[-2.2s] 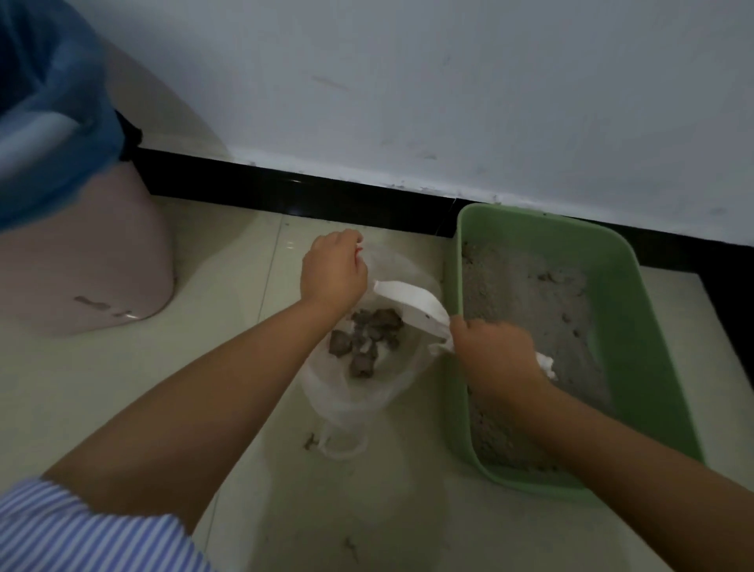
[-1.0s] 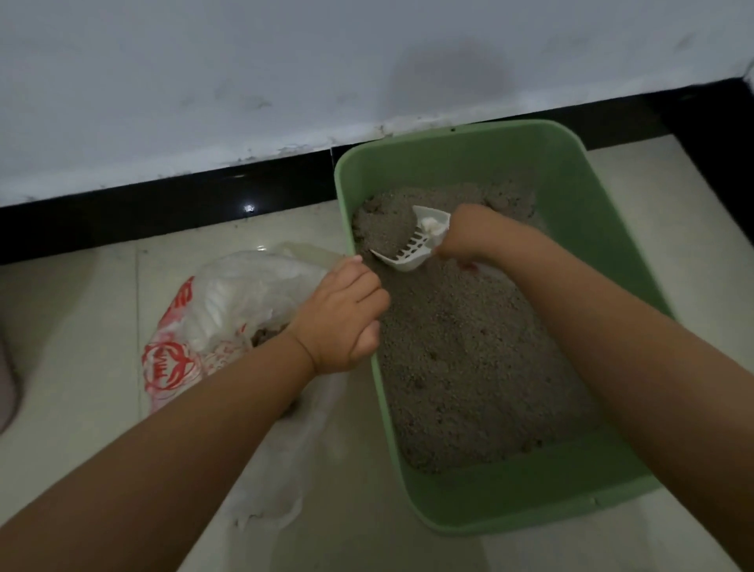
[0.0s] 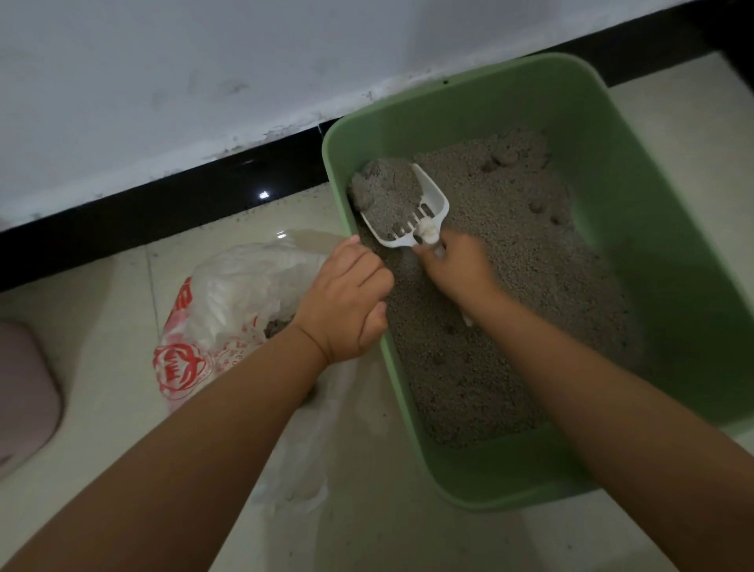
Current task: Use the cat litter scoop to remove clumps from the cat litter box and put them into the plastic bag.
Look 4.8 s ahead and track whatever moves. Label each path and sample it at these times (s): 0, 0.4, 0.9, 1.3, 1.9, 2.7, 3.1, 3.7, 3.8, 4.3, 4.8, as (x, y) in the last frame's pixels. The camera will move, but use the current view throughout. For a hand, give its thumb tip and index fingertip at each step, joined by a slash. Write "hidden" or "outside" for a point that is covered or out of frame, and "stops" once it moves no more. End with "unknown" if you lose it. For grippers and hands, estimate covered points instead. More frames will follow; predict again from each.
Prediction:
white slotted litter scoop: (409, 215) (415, 191) (500, 222) (379, 280) (292, 321) (573, 227) (512, 180) (506, 178) (500, 197) (498, 260) (287, 350)
translucent plastic bag with red print: (239, 318) (239, 318) (239, 318) (285, 358) (283, 366) (243, 332) (243, 332) (243, 332) (243, 332) (243, 332) (279, 380)
left hand: (382, 292)/(380, 288) (381, 290)/(379, 288) (375, 297)/(365, 280) (200, 324)/(164, 274) (152, 334)/(159, 303) (390, 290)/(375, 302) (389, 285)/(382, 296) (389, 282)/(383, 296) (388, 283)/(382, 293) (346, 339)/(335, 301) (176, 361)/(175, 343)
right hand: (415, 242)/(424, 252) (428, 231)/(431, 237) (518, 267)/(526, 290) (426, 329)/(437, 350) (357, 350)/(357, 326) (597, 252)/(601, 264) (519, 201)/(525, 219) (517, 223)/(519, 244) (520, 242)/(537, 271) (525, 309)/(554, 349) (348, 381)/(347, 361)

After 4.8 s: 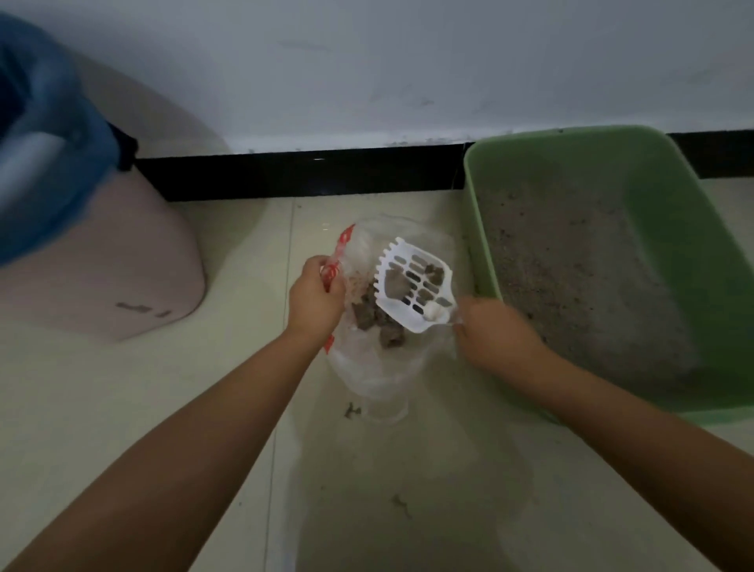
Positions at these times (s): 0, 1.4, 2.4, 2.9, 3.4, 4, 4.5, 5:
white slotted litter scoop: (415, 287) (555, 311) (518, 222) (581, 246) (601, 256) (625, 259) (630, 324) (524, 250)
translucent plastic bag with red print: (379, 321) (371, 291) stops
left hand: (333, 272)/(328, 262) (518, 313)/(514, 308) (513, 318)/(510, 313) (514, 317)/(510, 312) (525, 316)/(499, 312) (504, 291)/(488, 297) stops
right hand: (458, 318)/(454, 309) (567, 328)/(600, 348) (514, 245)/(525, 265) (592, 284)/(614, 302) (613, 297)/(625, 318) (648, 285)/(673, 308) (667, 346)/(700, 365) (533, 260)/(546, 276)

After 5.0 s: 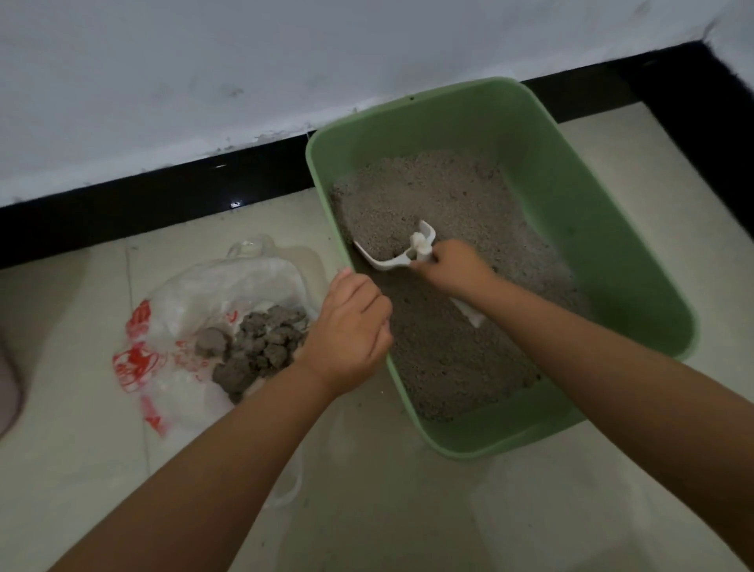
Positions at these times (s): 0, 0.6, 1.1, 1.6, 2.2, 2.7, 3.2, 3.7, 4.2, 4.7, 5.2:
white slotted litter scoop: (398, 248) (379, 221) (398, 202) (470, 210) (477, 172) (483, 146) (400, 194) (384, 191) (381, 175) (442, 185) (477, 241)
left hand: (379, 309)/(371, 317) (380, 310)/(375, 317) (377, 312)/(372, 319) (376, 310)/(371, 316) (357, 251)/(341, 261) (356, 251)/(346, 261) (358, 251)/(348, 261) (356, 252)/(348, 260) (355, 252)/(346, 259) (353, 249)/(342, 258) (352, 258)/(333, 250)
right hand: (412, 256)/(426, 275) (385, 237)/(391, 264) (408, 240)/(411, 258) (491, 245)/(507, 265) (500, 168)/(541, 185) (508, 120)/(534, 130) (420, 183)/(434, 187) (419, 182)/(427, 184) (418, 175)/(422, 188) (482, 181)/(499, 206) (521, 238)/(542, 258)

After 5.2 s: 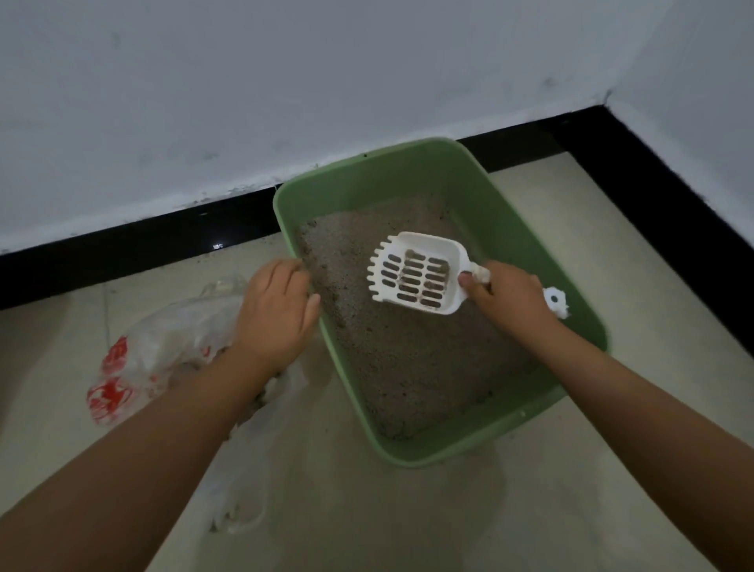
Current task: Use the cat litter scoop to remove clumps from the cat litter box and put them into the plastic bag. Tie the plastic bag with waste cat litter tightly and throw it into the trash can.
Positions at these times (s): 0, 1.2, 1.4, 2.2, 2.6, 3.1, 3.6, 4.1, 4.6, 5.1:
white slotted litter scoop: (421, 274) (161, 415) (156, 430) (263, 323) (341, 422) (315, 460) (278, 511) stops
translucent plastic bag with red print: (183, 360) (236, 389) (235, 391) (224, 380) (244, 375) (204, 400) (167, 382) (73, 361) (116, 422) (180, 411)
left hand: (312, 292)/(297, 286) (126, 392)/(117, 374) (133, 389)/(116, 361) (124, 396)/(76, 355) (213, 435)/(209, 430) (148, 505)/(142, 510) outside outside outside (68, 447)/outside
right hand: (459, 269)/(479, 286) (343, 405)/(312, 370) (305, 404)/(314, 391) (395, 331)/(372, 298) (398, 378)/(414, 357) (164, 330)/(175, 338) (109, 276)/(100, 250) outside (73, 230)/(12, 289) (159, 424)/(146, 366)

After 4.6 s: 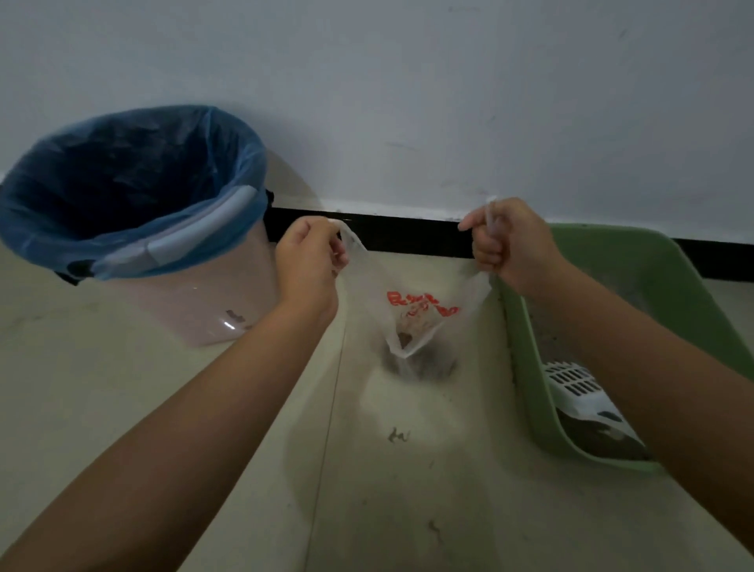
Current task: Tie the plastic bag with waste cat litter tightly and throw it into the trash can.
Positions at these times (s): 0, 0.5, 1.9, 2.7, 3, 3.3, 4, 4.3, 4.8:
translucent plastic bag with red print: (416, 324) (420, 341) (435, 335) (423, 350) (429, 358) (433, 359) (428, 343) (422, 355) (418, 364)
left hand: (333, 236)/(335, 235) (409, 322)/(379, 273) (392, 263)/(407, 283) (403, 286)/(425, 294) (413, 300)/(438, 346) (411, 347)/(422, 346) (378, 272)/(390, 284) (333, 313)/(336, 317) (362, 385)/(362, 360)
right hand: (485, 212)/(463, 229) (445, 335)/(436, 301) (501, 276)/(484, 290) (426, 335)/(425, 347) (437, 351)/(428, 349) (437, 333)/(447, 339) (474, 267)/(472, 278) (501, 279)/(507, 294) (458, 360)/(455, 350)

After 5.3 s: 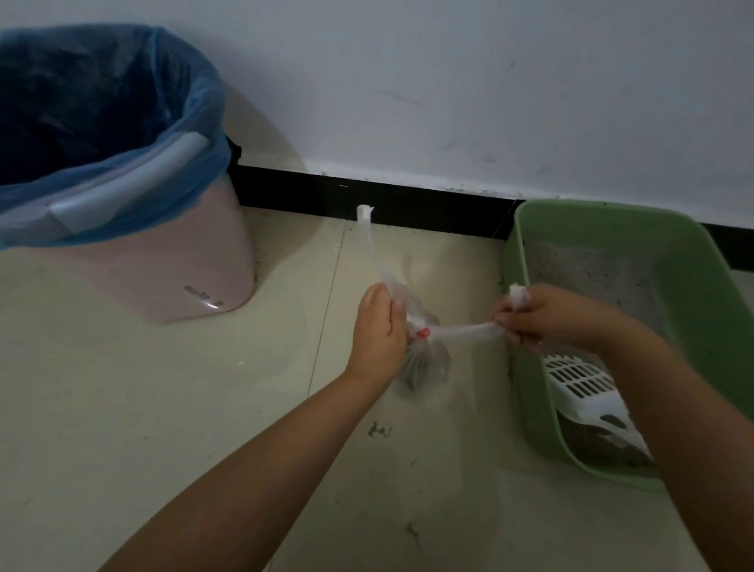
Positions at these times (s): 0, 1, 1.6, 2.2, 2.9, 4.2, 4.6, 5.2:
translucent plastic bag with red print: (422, 351) (407, 373) (398, 362) (384, 377) (392, 362) (394, 380) (391, 379) (383, 380)
left hand: (395, 289)/(406, 290) (409, 324)/(406, 351) (386, 317)/(397, 339) (404, 366)/(402, 365) (374, 327)/(392, 321) (386, 366)/(389, 371) (366, 366)/(362, 362) (353, 368)/(351, 378)
right hand: (491, 321)/(491, 335) (452, 317)/(442, 288) (452, 326)/(477, 346) (410, 355)/(395, 330) (405, 352)/(430, 364) (399, 349)/(407, 357) (415, 367)/(410, 358) (392, 405)/(403, 407)

